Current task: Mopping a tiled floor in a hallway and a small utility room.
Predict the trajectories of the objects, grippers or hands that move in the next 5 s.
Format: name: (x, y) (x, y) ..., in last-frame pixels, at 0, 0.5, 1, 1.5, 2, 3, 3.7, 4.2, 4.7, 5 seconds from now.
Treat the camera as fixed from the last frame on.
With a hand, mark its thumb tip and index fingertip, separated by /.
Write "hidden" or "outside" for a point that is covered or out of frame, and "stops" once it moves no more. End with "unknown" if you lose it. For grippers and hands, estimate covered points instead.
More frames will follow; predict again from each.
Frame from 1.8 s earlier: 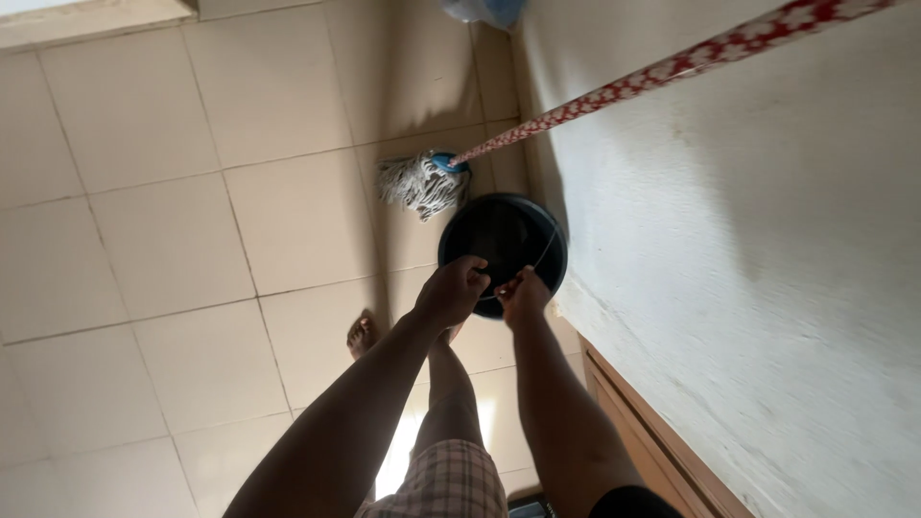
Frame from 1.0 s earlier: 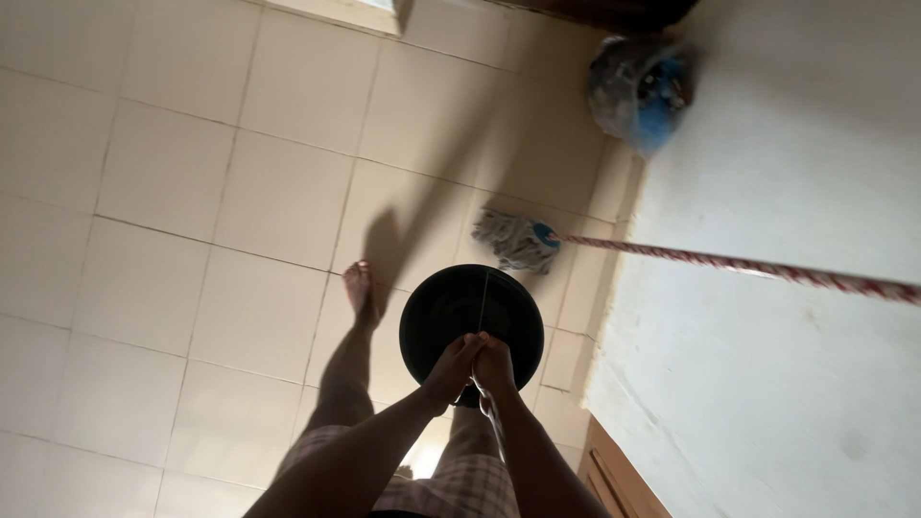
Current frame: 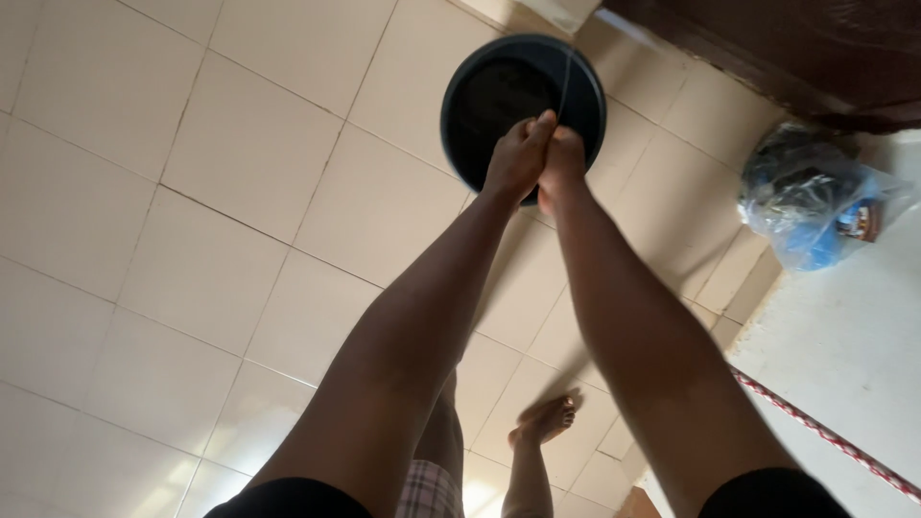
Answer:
black plastic bucket: (522, 118) (520, 92) (499, 93) stops
string mop with red floral handle: (777, 403) (777, 403) (777, 403) (777, 403) (777, 403) outside outside outside outside outside
left hand: (546, 116)/(542, 123) (503, 205)/(489, 204) (520, 331)/(501, 317) (664, 408)/(631, 375) outside outside outside outside outside outside
right hand: (535, 124)/(527, 128) (529, 63)/(550, 43) (515, 323)/(524, 309) (637, 425)/(636, 406) outside unknown

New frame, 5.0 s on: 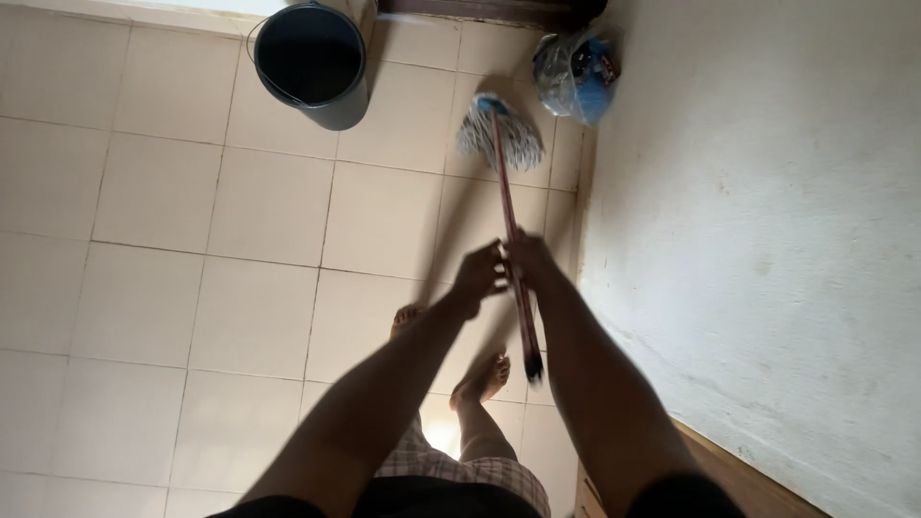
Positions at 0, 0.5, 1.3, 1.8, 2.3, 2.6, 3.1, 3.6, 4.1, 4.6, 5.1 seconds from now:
string mop with red floral handle: (509, 216) (448, 287) (416, 197) (477, 415) (510, 431) (518, 368) (534, 501) (557, 396) (519, 410) outside (432, 459)
left hand: (501, 247)/(511, 255) (467, 388)/(465, 374) (401, 230)/(400, 215) outside (516, 490)/(522, 475) (522, 402)/(514, 387) outside (557, 452)/(555, 422) (525, 502)/(522, 487) outside (460, 491)/(461, 479)
right hand: (503, 246)/(504, 247) (458, 378)/(465, 360) (419, 225)/(422, 230) outside outside (510, 469)/(502, 463) outside (528, 498)/(556, 460) outside/(527, 505) outside outside

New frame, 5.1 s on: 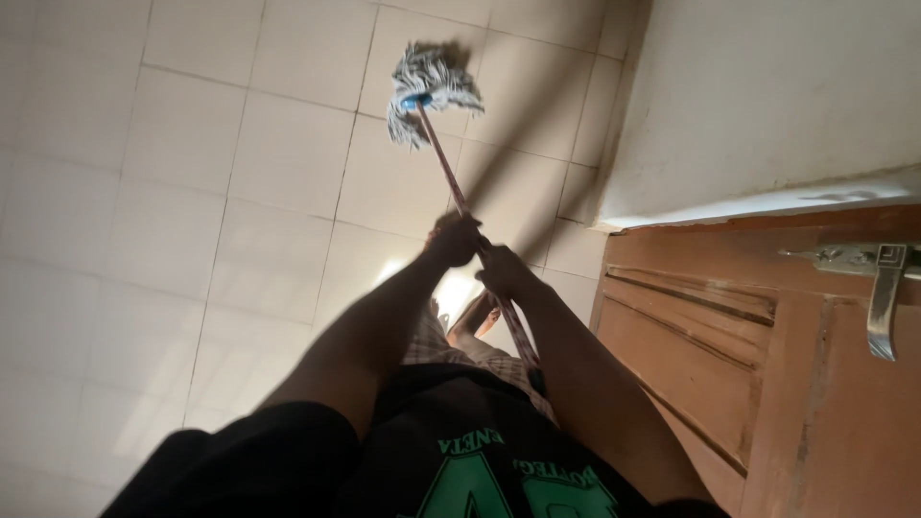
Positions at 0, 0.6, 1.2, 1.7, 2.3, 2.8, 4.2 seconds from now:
string mop with red floral handle: (458, 199) (497, 299) (439, 262) (423, 226) (515, 281) (541, 223) (606, 124)
left hand: (480, 242)/(481, 236) (538, 386)/(554, 371) (498, 311)/(492, 304) (450, 266)/(453, 263) (516, 365)/(514, 352) (518, 248)/(534, 238) (596, 143)/(639, 107)
right hand: (481, 278)/(483, 253) (557, 455)/(552, 399) (503, 355)/(485, 309) (459, 295)/(461, 293) (500, 399)/(518, 372) (525, 257)/(527, 254) (597, 149)/(616, 111)

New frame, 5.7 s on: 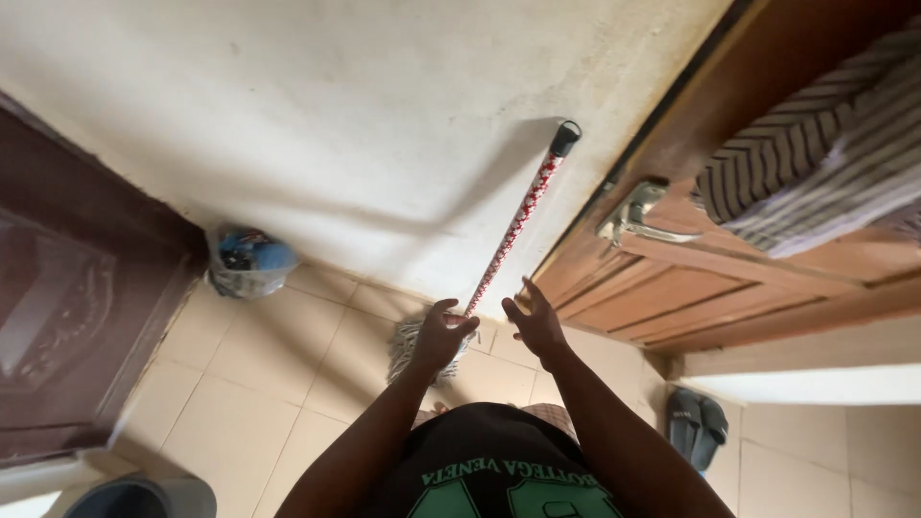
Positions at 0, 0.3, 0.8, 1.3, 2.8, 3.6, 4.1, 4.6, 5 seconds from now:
string mop with red floral handle: (497, 262) (516, 271) (469, 260) (461, 257) (430, 291) stops
brown wooden door with metal handle: (734, 266) (734, 266) (734, 266) (734, 266) (757, 291) (718, 448) outside outside outside
left hand: (478, 320)/(456, 301) (507, 327)/(491, 305) (461, 286)/(454, 273) (471, 289)/(452, 276) (582, 391)/(571, 381) (587, 500)/(576, 485) outside outside outside
right hand: (504, 295)/(524, 280) (522, 256)/(521, 266) (461, 234)/(467, 243) (452, 247)/(471, 234) (646, 279)/(661, 258) (751, 517)/(737, 505) outside outside outside

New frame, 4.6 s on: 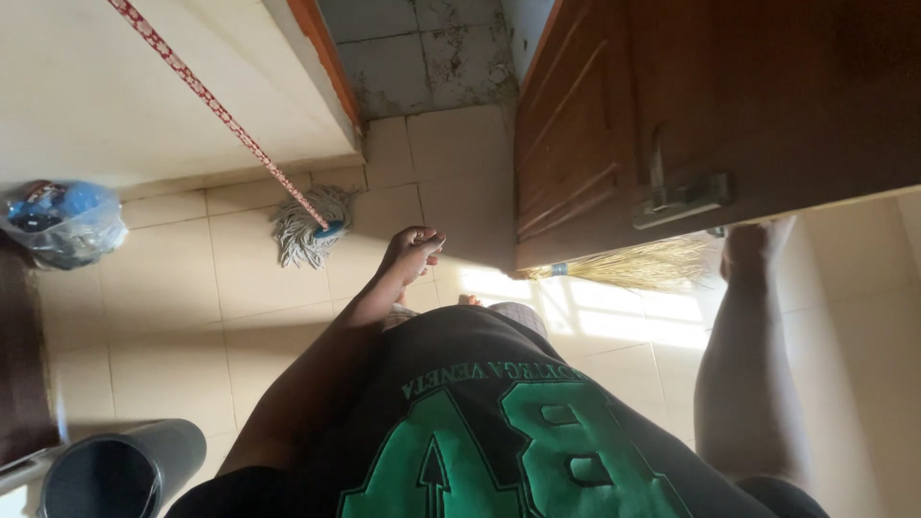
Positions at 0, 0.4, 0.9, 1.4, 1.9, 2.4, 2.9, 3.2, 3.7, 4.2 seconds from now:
brown wooden door with metal handle: (676, 122) (719, 123) (713, 117) (734, 113) (767, 134) (783, 133) (791, 128) (817, 132) (804, 118) (686, 76)
left hand: (443, 236)/(434, 235) (472, 241)/(461, 242) (475, 229)/(463, 229) (580, 215)/(562, 203) (746, 246)/(730, 213) (783, 249)/(784, 194) (774, 255)/(773, 211) (757, 254)/(760, 198) (721, 234)/(723, 203) (614, 174)/(615, 182)
right hand: (744, 208)/(745, 206) (817, 185)/(823, 181) (844, 178)/(840, 173) (830, 186)/(832, 190) (823, 191)/(819, 194) (838, 179)/(820, 184) (845, 182)/(822, 183) (839, 215)/(812, 220) (710, 239)/(696, 233) (634, 182)/(624, 175)

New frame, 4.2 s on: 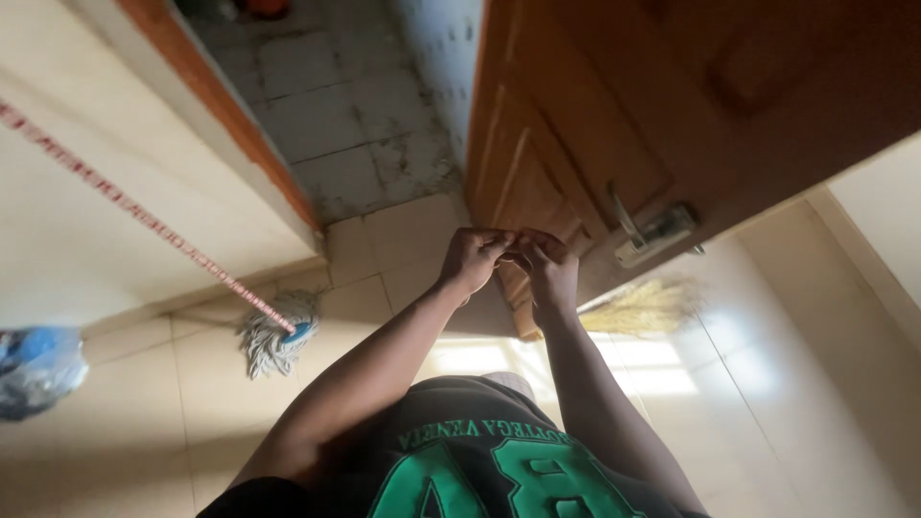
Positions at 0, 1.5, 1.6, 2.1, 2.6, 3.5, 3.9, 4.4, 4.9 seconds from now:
string mop with red floral handle: (187, 250) (187, 250) (187, 250) (187, 250) (187, 250) (187, 250) (187, 250) (135, 280) (147, 274)
left hand: (510, 236)/(515, 242) (148, 212)/(169, 213) (143, 216)/(165, 217) (138, 179)/(161, 182) (173, 181)/(190, 178) (255, 222)/(264, 225) (211, 209)/(223, 216) (159, 197)/(166, 197) (183, 186)/(191, 190)
right hand: (524, 239)/(517, 234) (162, 196)/(166, 199) (158, 202)/(161, 206) (148, 176)/(150, 186) (176, 174)/(178, 187) (176, 235)/(169, 248) (198, 230)/(177, 239) (177, 194)/(151, 197) (128, 184)/(112, 185)

